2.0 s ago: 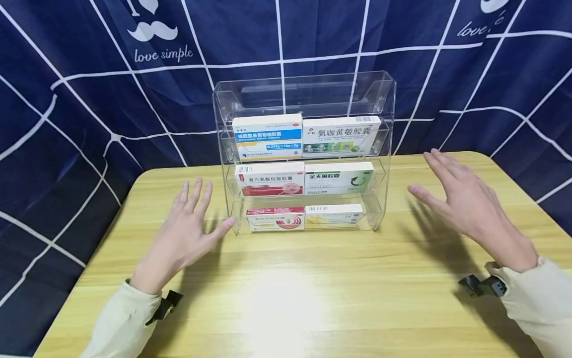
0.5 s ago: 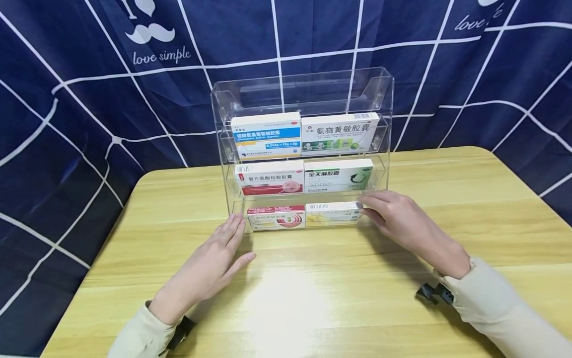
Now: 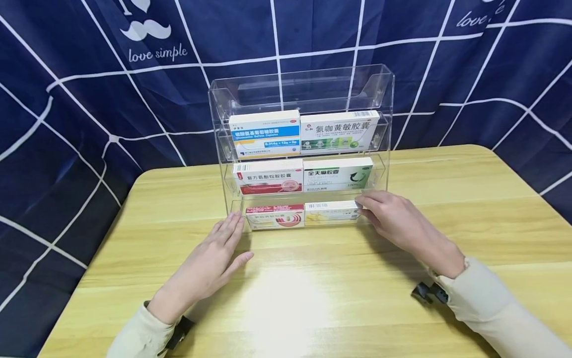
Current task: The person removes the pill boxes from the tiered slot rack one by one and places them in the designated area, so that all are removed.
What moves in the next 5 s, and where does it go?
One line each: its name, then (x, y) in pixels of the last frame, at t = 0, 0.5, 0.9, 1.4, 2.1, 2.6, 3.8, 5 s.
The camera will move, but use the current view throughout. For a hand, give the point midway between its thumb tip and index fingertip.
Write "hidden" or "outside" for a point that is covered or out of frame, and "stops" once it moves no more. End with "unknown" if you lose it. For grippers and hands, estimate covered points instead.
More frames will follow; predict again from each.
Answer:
white and yellow pill box: (332, 212) (332, 212) (332, 212) (335, 209) (338, 199) (336, 223) (339, 239) (335, 243)
right hand: (369, 207) (367, 207) (369, 206) (370, 201) (375, 190) (368, 205) (368, 221) (346, 254)

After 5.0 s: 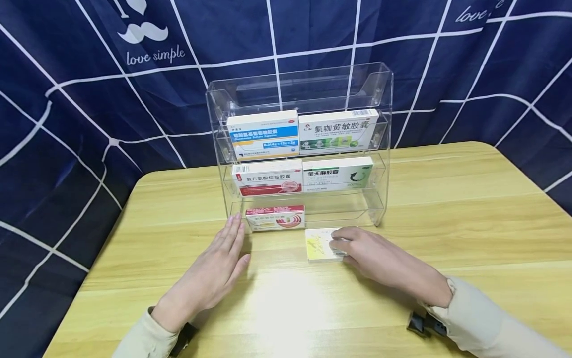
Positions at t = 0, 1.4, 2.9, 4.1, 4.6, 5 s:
white pill box with pink rings: (275, 218) (275, 218) (280, 211) (279, 220) (278, 227) (278, 235)
right hand: (347, 254) (335, 232) (314, 203) (315, 210) (315, 217) (314, 224)

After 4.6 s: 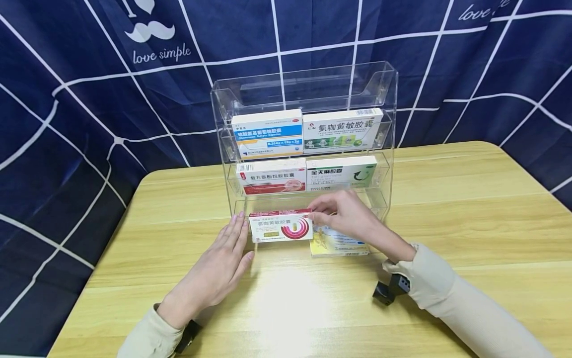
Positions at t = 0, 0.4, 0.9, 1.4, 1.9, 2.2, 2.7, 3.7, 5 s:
white pill box with pink rings: (282, 226) (281, 234) (279, 241) stops
right hand: (318, 216) (317, 223) (313, 231) (314, 224) (291, 256) (288, 256) (289, 255) (290, 253) (374, 161)

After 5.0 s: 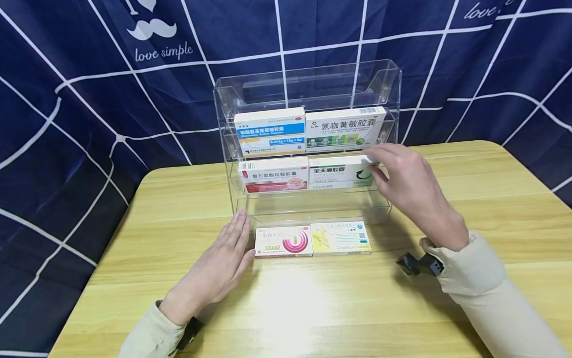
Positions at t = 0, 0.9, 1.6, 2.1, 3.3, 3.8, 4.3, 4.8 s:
white and green pill box with arrow: (343, 172) (344, 172) (344, 172) (342, 169) (353, 155) (351, 153) (349, 156) (346, 174)
right hand: (377, 160) (385, 161) (383, 161) (381, 160) (398, 141) (397, 140) (395, 143) (391, 161)

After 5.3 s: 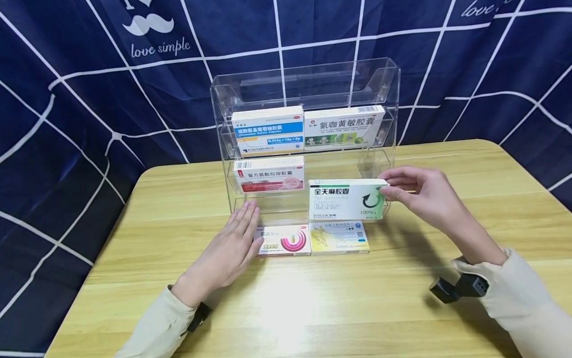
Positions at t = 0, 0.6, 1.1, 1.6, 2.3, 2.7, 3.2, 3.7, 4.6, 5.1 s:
white and green pill box with arrow: (348, 200) (352, 228) (353, 254) (354, 270) stops
right hand: (391, 186) (392, 214) (390, 237) (389, 254) (385, 258) (386, 257) (385, 256) (384, 257) (387, 244) (377, 220)

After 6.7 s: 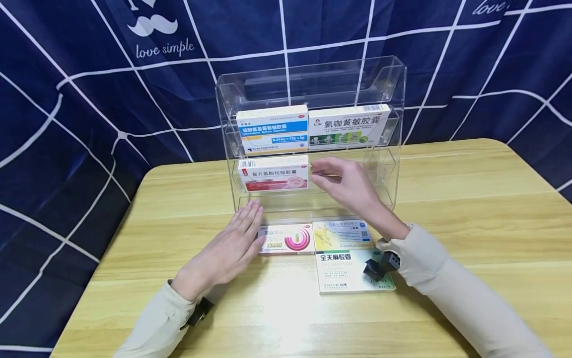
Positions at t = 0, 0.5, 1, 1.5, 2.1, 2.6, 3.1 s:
white and red pill box: (273, 173) (270, 173) (269, 174) (269, 174) (273, 170) (277, 165) (285, 162)
right hand: (320, 172) (312, 168) (309, 166) (310, 167) (314, 163) (322, 159) (330, 157)

